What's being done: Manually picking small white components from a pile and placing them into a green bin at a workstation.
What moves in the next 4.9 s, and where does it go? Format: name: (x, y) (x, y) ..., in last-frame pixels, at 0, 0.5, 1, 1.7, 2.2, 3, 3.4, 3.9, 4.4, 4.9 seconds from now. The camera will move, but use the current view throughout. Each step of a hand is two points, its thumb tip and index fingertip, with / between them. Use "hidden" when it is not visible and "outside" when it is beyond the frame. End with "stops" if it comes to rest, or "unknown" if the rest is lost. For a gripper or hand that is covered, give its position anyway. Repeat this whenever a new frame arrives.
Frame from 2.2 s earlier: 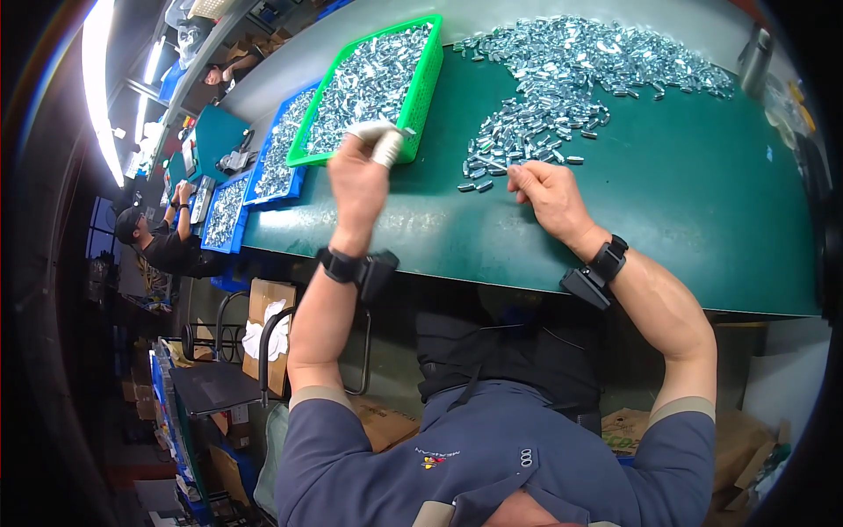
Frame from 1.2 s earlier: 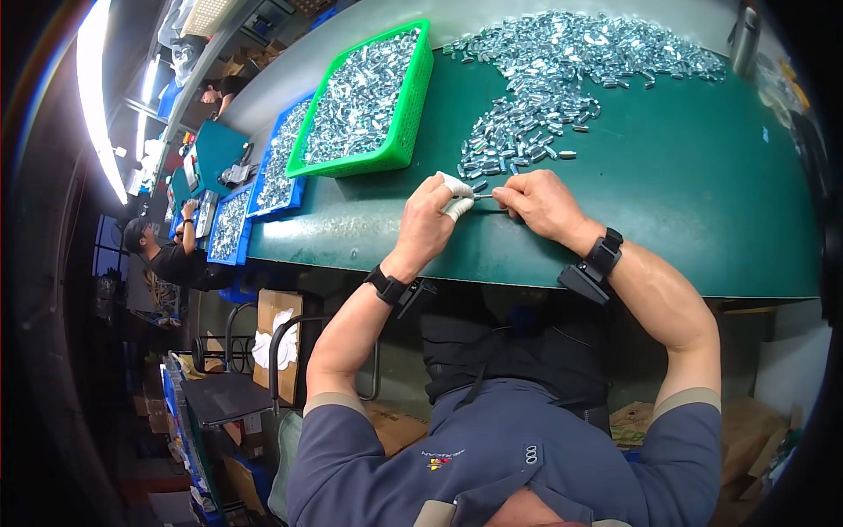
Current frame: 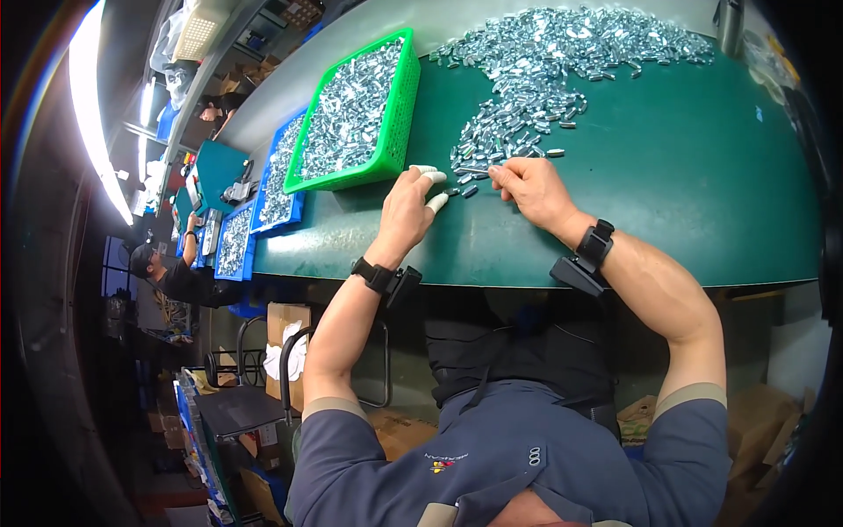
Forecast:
thin metal rod tool: (479, 171) (470, 194) (476, 194) (481, 163) (477, 166) (476, 198) (483, 197) (476, 195) (478, 169) (474, 186)
small silver metal sleeve: (452, 192) (448, 196) (461, 195) (425, 171) hidden hidden hidden hidden hidden hidden
small silver metal sleeve: hidden hidden hidden hidden (458, 180) (468, 200) (472, 202) (469, 199) hidden hidden
left hand: (445, 196)/(443, 181) (448, 204)/(447, 193) (459, 202)/(457, 191) (410, 177)/(407, 165) (456, 187)/(458, 170) (461, 207)/(459, 197) (471, 210)/(468, 200) (467, 207)/(465, 196) (448, 183)/(452, 166) (458, 197)/(453, 188)
right hand: (489, 170)/(496, 190) (486, 191)/(496, 198) (483, 190)/(496, 211) (488, 165)/(497, 194) (492, 161)/(500, 188) (483, 191)/(496, 205) (484, 184)/(500, 210) (477, 187)/(492, 213) (495, 157)/(503, 185) (489, 178)/(503, 192)

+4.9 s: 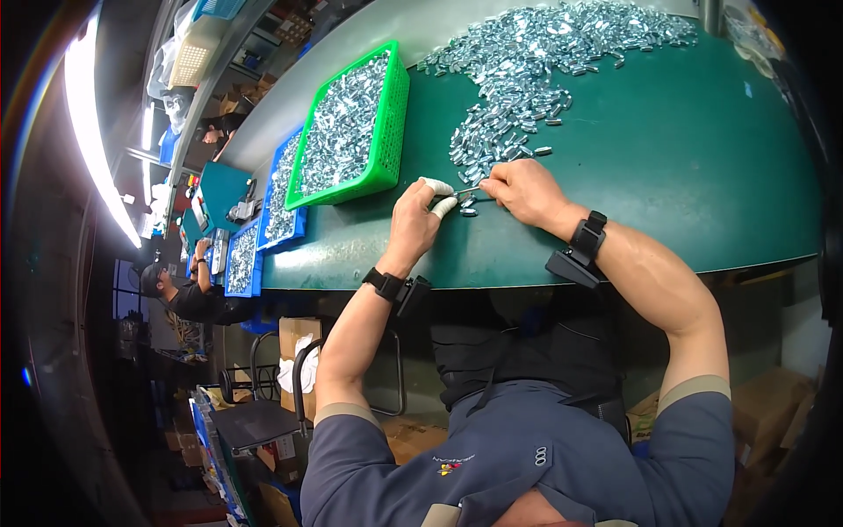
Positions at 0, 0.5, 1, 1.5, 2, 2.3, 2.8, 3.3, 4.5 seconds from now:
thin metal rod tool: (469, 190) (478, 187) (476, 156) (474, 171) (471, 188) (474, 191) (471, 190) (471, 160) (477, 194)
small silver metal sleeve: (453, 195) (471, 192) (418, 176) hidden hidden hidden hidden hidden hidden
left hand: (455, 201)/(449, 193) (473, 202)/(470, 192) (413, 183)/(409, 173) (457, 194)/(456, 176) (459, 197)/(454, 188) (466, 199)/(462, 189) (457, 196)/(453, 186) (451, 208)/(461, 189) (471, 208)/(469, 197)
right hand: (482, 180)/(498, 193) (481, 184)/(495, 206) (485, 154)/(493, 182) (485, 167)/(496, 188) (484, 179)/(498, 194) (481, 183)/(494, 202) (477, 181)/(489, 204) (485, 155)/(491, 179) (480, 189)/(494, 211)

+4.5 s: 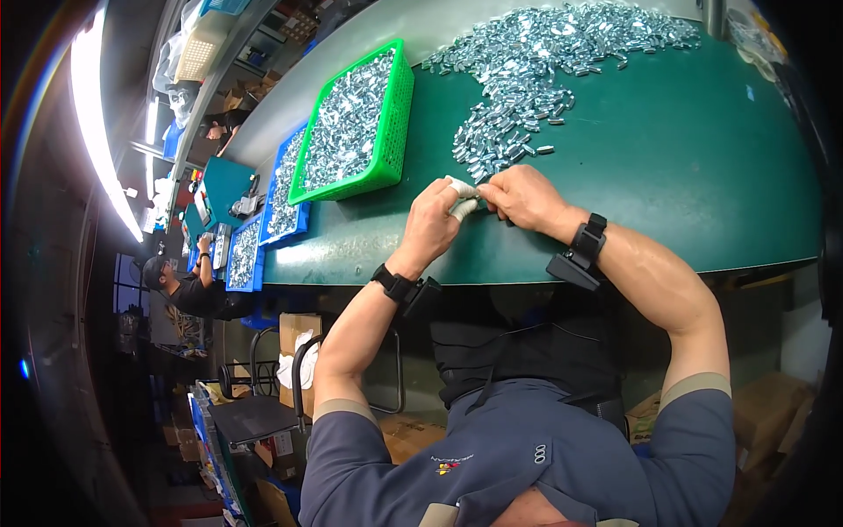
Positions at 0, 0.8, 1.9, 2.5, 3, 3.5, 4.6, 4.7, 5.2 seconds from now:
thin metal rod tool: (477, 192) (477, 158) (466, 181) (469, 182) (459, 173) (465, 162) (485, 184) (487, 187) (488, 199)
small silver metal sleeve: (468, 211) (468, 211) (468, 211) (468, 211) (468, 211) (469, 205) (467, 184) (468, 189) (471, 197)
left hand: (472, 206)/(469, 196) (424, 177)/(420, 162) (439, 172)/(442, 166) (454, 184)/(456, 177) (433, 173)/(431, 165) (469, 212)/(470, 194) (470, 188)/(469, 176) (476, 194)/(476, 184) (482, 209)/(482, 199)
right hand: (480, 187)/(494, 210) (488, 152)/(496, 179) (478, 171)/(489, 192) (476, 177)/(488, 197) (476, 167)/(484, 188) (480, 158)/(489, 182) (495, 178)/(500, 190) (497, 180)/(502, 191) (494, 196)/(503, 200)

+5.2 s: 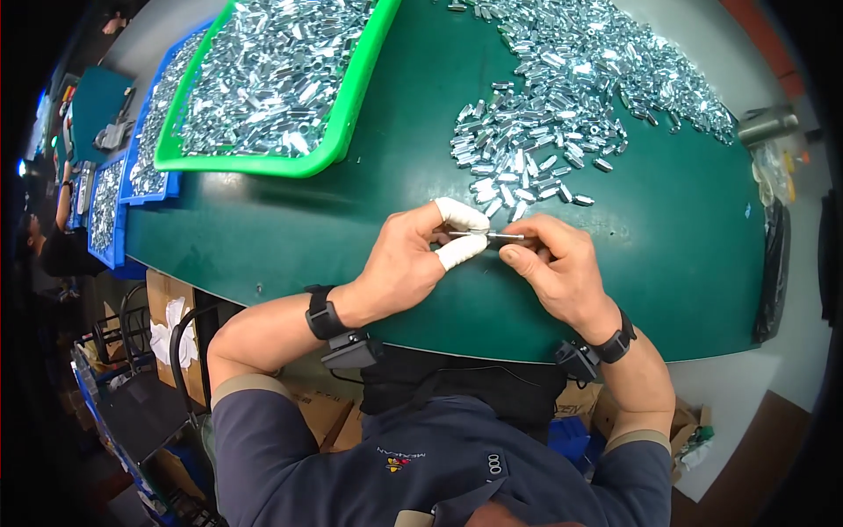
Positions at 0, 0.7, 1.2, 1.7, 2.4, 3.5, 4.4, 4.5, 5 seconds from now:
thin metal rod tool: (493, 236) (491, 233) (487, 226) (535, 159) (501, 186) (487, 218) (520, 184) (518, 183) (490, 195)
small silver metal sleeve: hidden hidden hidden hidden (409, 162) (465, 213) hidden hidden hidden
left hand: (478, 247)/(480, 230) (472, 245)/(475, 229) (474, 231)/(474, 217) (304, 97)/(312, 62) (408, 178)/(413, 154) (460, 220)/(461, 208) (359, 146)/(361, 117) (406, 116)/(413, 82) (445, 142)/(445, 121)
right hand: (508, 242)/(512, 245) (507, 239)/(507, 252) (499, 225)/(499, 235) (556, 160)/(535, 192) (529, 186)/(516, 219) (507, 211)/(504, 233) (551, 185)/(530, 210) (545, 183)/(525, 210) (521, 190)/(510, 217)

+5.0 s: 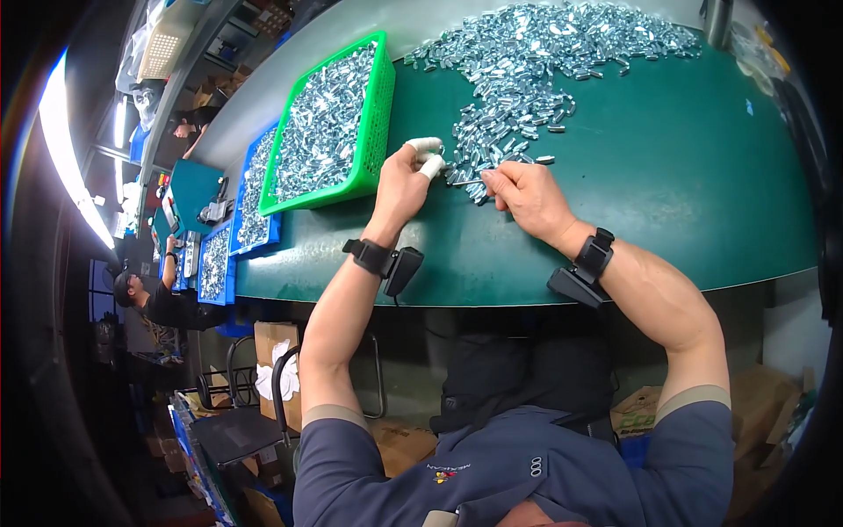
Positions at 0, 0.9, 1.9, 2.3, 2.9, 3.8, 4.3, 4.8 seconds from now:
thin metal rod tool: (469, 182) (472, 200) (465, 181) (467, 185) (468, 198) (472, 175) (472, 190) (468, 195)
small silver metal sleeve: (441, 153) (465, 201) hidden hidden hidden hidden hidden hidden
small silver metal sleeve: hidden (435, 173) (432, 173) (446, 193) (461, 200) hidden hidden hidden
small silver metal sleeve: hidden hidden hidden hidden hidden (442, 182) (459, 195) (460, 197)
left hand: (441, 161)/(440, 149) (464, 203)/(463, 195) (427, 181)/(420, 171) (443, 199)/(442, 189) (455, 207)/(454, 198) (440, 191)/(434, 175) (458, 206)/(458, 193) (450, 206)/(450, 193)
right hand: (486, 170)/(495, 195) (477, 188)/(489, 219) (482, 173)/(487, 190) (485, 179)/(491, 193) (474, 188)/(489, 215) (487, 166)/(493, 194) (479, 181)/(489, 205) (475, 178)/(484, 210)

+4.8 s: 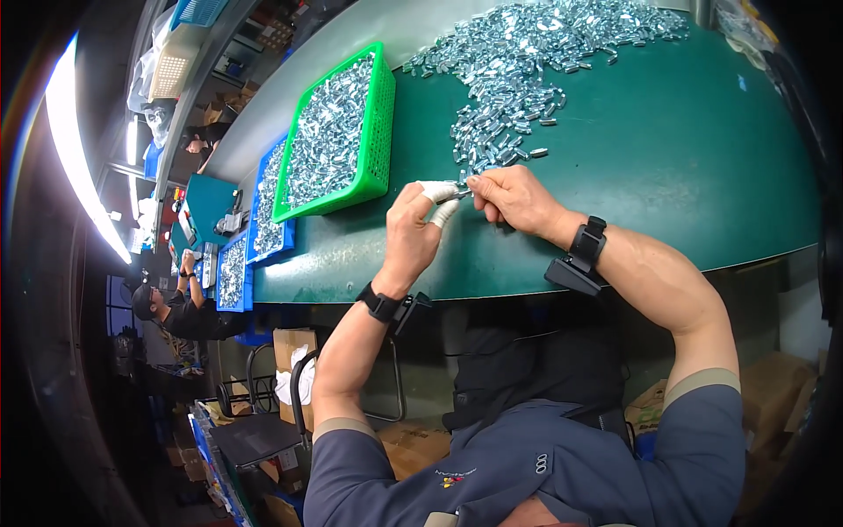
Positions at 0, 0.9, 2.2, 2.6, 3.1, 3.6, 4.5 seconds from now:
thin metal rod tool: (468, 191) (464, 187) (473, 153) (468, 172) (471, 181) (472, 184) (475, 160)
small silver metal sleeve: hidden hidden hidden (448, 180) (461, 185) (468, 187) hidden
left hand: (451, 203)/(450, 190) (450, 196)/(445, 187) (416, 165)/(408, 151) (449, 188)/(445, 177) (459, 193)/(456, 181) (465, 194)/(463, 184) (456, 190)/(459, 178)
right hand: (473, 174)/(484, 205) (479, 174)/(492, 195) (492, 141)/(495, 172) (484, 163)/(492, 186) (481, 172)/(492, 194) (474, 176)/(488, 203) (490, 147)/(494, 177)

